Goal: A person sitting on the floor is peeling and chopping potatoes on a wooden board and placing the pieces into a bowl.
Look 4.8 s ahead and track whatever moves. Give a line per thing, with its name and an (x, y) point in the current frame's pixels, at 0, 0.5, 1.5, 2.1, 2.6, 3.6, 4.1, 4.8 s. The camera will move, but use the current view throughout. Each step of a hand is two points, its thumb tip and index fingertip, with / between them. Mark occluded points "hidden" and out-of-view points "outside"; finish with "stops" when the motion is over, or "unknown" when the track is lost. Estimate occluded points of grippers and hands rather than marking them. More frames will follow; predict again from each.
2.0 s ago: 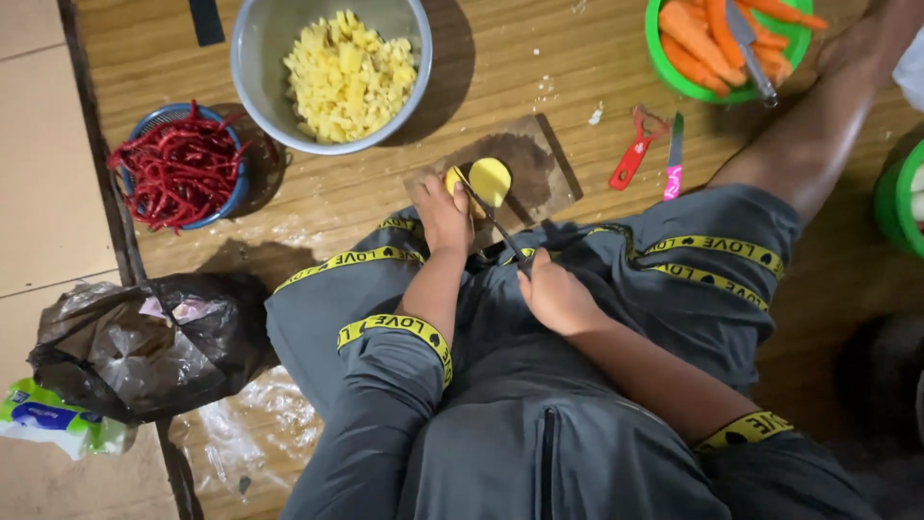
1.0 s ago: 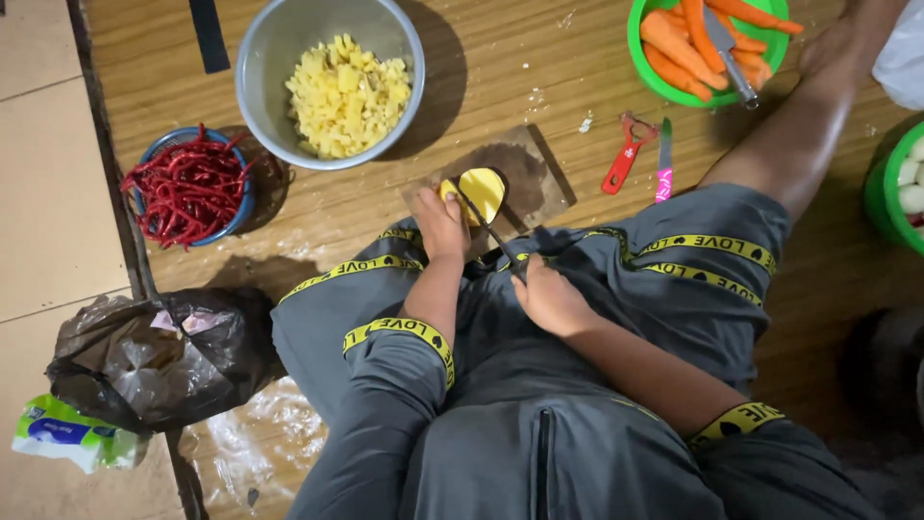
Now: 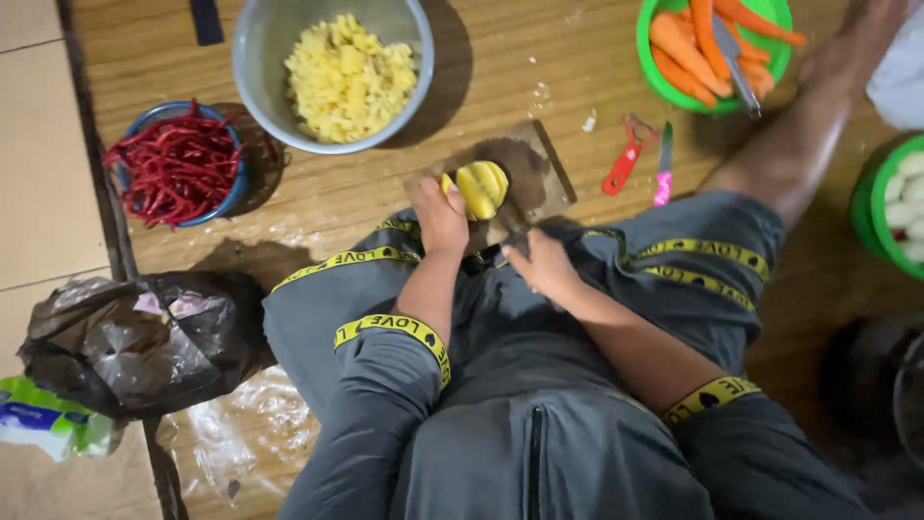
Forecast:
large black-handled knife: (505, 220) (512, 129) (493, 218) (486, 208) (483, 213) (479, 204) (482, 211) (461, 166)
peeled potato half: (448, 186) (457, 187) (458, 193) (457, 180) (462, 185) (467, 178) (467, 180) (462, 204)
peeled potato half: (482, 188) (489, 184) (523, 160) stops
left hand: (453, 185)/(439, 185) (470, 203)/(443, 185) (456, 179)/(439, 167) (450, 169)/(438, 166) (447, 175)/(434, 171) (439, 171)/(434, 172) (433, 172)/(427, 168) (461, 191)/(445, 174)
right hand: (508, 253)/(529, 256) (495, 195)/(517, 183) (514, 261)/(534, 255) (510, 250)/(531, 244) (503, 246)/(522, 236) (508, 249)/(525, 243) (502, 249)/(520, 242) (476, 225)/(498, 209)

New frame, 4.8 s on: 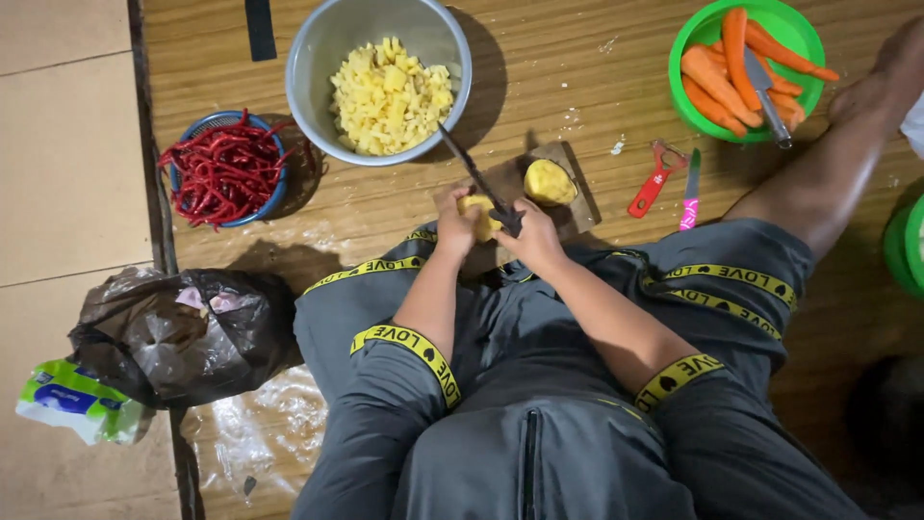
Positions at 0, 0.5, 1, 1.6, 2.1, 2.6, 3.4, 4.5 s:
large black-handled knife: (479, 181) (550, 213) (534, 225) (516, 229) (511, 238) stops
peeled potato half: (479, 217) (511, 213) (494, 212) (486, 210) (481, 216) (483, 216) (484, 201) (486, 204)
left hand: (480, 205)/(465, 188) (520, 225)/(518, 188) (501, 237)/(474, 196) (490, 228)/(468, 197) (485, 237)/(468, 214) (479, 237)/(466, 218) (480, 222)/(467, 212) (479, 227)/(465, 219)
right hand: (492, 237)/(513, 222) (564, 252)/(584, 248) (550, 268)/(572, 265) (545, 265)/(566, 250) (539, 275)/(560, 266) (534, 272)/(555, 269) (530, 265)/(549, 261) (532, 266)/(552, 257)

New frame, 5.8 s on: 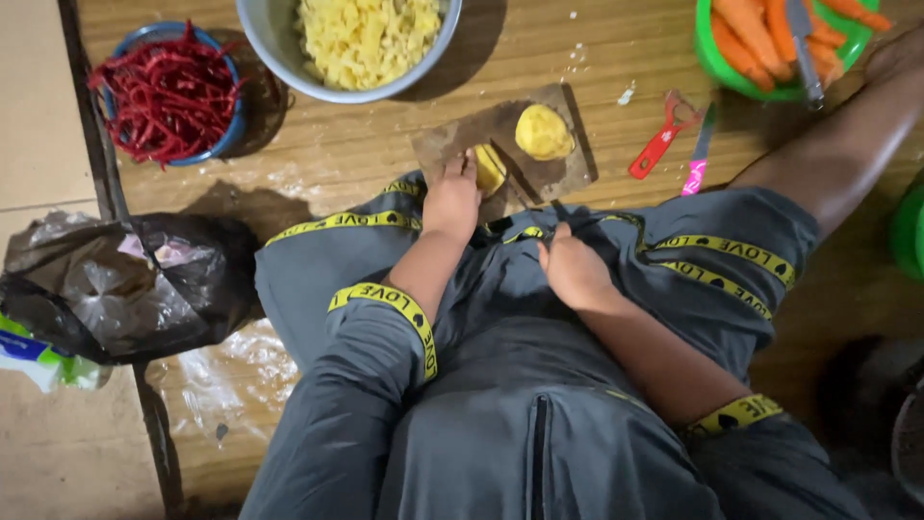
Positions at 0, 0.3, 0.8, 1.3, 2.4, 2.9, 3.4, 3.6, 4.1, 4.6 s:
large black-handled knife: (537, 192) (517, 201) (519, 199) (518, 193) (513, 197) (509, 196) (503, 201) (503, 212) stops
left hand: (482, 191)/(468, 152) (481, 203)/(467, 167) (485, 198)/(467, 169) (482, 191)/(469, 161) (484, 189)/(466, 165) (480, 186)/(460, 169) (475, 186)/(456, 173) (464, 201)/(448, 186) (460, 197)/(449, 185) (459, 195)/(447, 189)
right hand: (542, 247)/(564, 242) (540, 249)/(561, 243) (537, 242)/(558, 238) (538, 239)/(559, 233) (533, 241)/(551, 242) (532, 240)/(554, 238) (528, 243)/(547, 241) (527, 253)/(548, 246) stops

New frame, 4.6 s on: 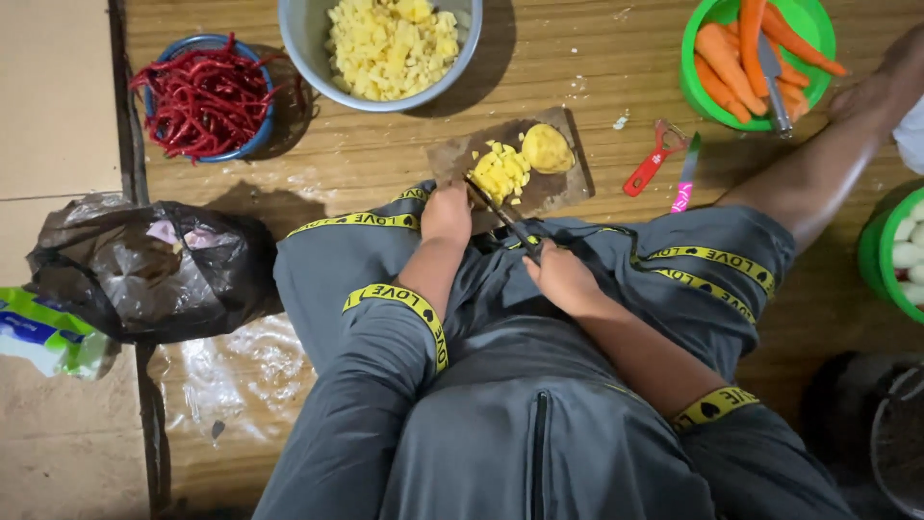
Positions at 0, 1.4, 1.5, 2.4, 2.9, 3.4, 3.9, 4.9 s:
large black-handled knife: (505, 218) (534, 259) (534, 258) (603, 163) outside outside outside (696, 48)
wooden cutting board: (513, 166) (513, 166) (513, 166) (512, 162) outside outside outside (521, 114)
peeled potato half: (498, 172) (516, 195) (518, 197) (518, 176) outside (342, 36) hidden hidden
peeled potato half: (546, 149) (561, 164) (560, 159) (463, 153) (291, 45) (277, 35) (264, 25) hidden
left hand: (469, 201)/(458, 194) (556, 154)/(565, 143) (537, 185)/(557, 142) (481, 157)/(474, 146) (292, 22)/(297, 42) (301, 33)/(301, 29) outside/(328, 19) (337, 45)/(324, 35)
right hand: (528, 259)/(550, 257) (533, 280)/(547, 272) (533, 280)/(550, 269) (560, 192)/(570, 195) outside outside outside (619, 103)/(635, 110)

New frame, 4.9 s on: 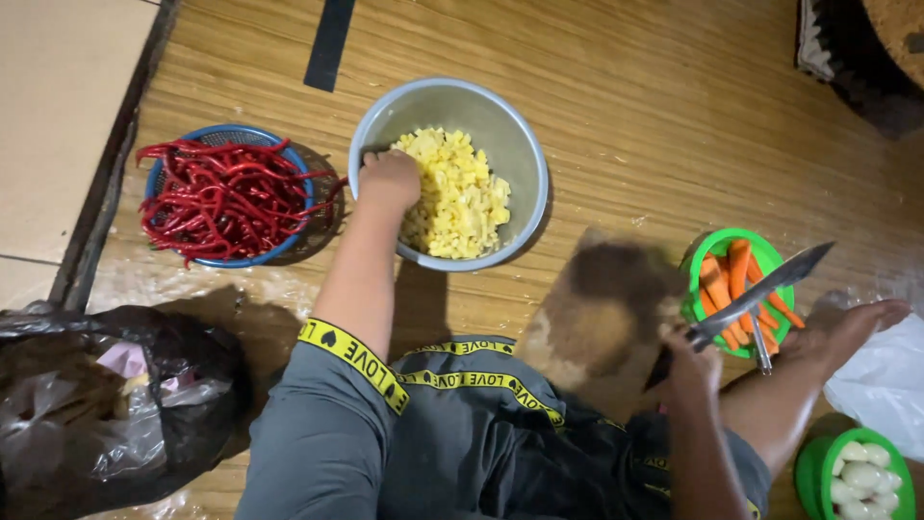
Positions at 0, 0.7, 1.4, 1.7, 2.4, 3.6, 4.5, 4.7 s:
large black-handled knife: (739, 308) (612, 364) (615, 372) (581, 376) (575, 370) (568, 355) (572, 366) (560, 355)
wooden cutting board: (599, 321) (540, 346) (560, 356) stops
peeled potato half: hidden (409, 203) (555, 319) (551, 351) (558, 338) (552, 331) (559, 335) (561, 335)
left hand: (405, 181)/(391, 165) (410, 217)/(408, 148) (550, 308)/(528, 279) (545, 358)/(519, 308) (549, 361)/(536, 312) (542, 350)/(526, 319) (544, 354)/(527, 320) (541, 350)/(535, 322)
right hand: (667, 324)/(677, 331) (567, 379)/(577, 384) (606, 397)/(601, 409) (578, 422)/(586, 434) (582, 420)/(600, 409) (574, 409)/(596, 394) (580, 414)/(598, 401) (569, 410)/(588, 397)

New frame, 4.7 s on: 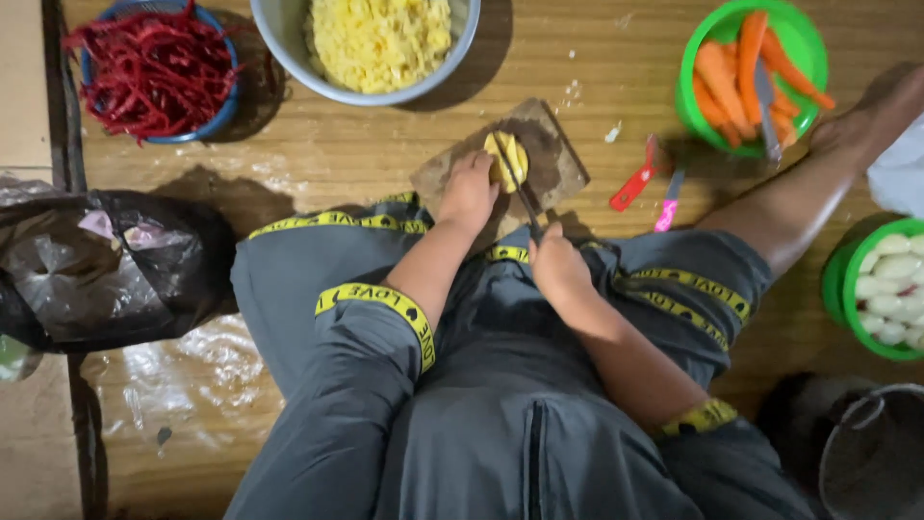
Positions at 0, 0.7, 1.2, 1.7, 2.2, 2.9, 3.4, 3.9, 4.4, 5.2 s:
large black-handled knife: (521, 192) (513, 192) (510, 207) (511, 202) (510, 190) (558, 190) (561, 185) (524, 208) (517, 200) (511, 195)
peeled potato half: (505, 160) (503, 153) (501, 170) (502, 166) (504, 143) (506, 164) (494, 176) (498, 175) (494, 173) (500, 163)
left hand: (497, 188)/(488, 160) (491, 182)/(483, 159) (491, 196)/(474, 180) (487, 192)/(477, 180) (489, 173)/(482, 159) (486, 194)/(506, 132) (476, 205)/(492, 149) (488, 197)/(486, 156) (492, 193)/(481, 154) (480, 185)/(479, 164)
right hand: (534, 244)/(560, 232) (529, 240)/(554, 228) (528, 257)/(554, 241) (531, 254)/(555, 242) (524, 238)/(548, 227) (565, 242)/(584, 242) (569, 241)/(581, 247) (538, 254)/(558, 245) (528, 246)/(551, 241) (529, 249)/(551, 242)

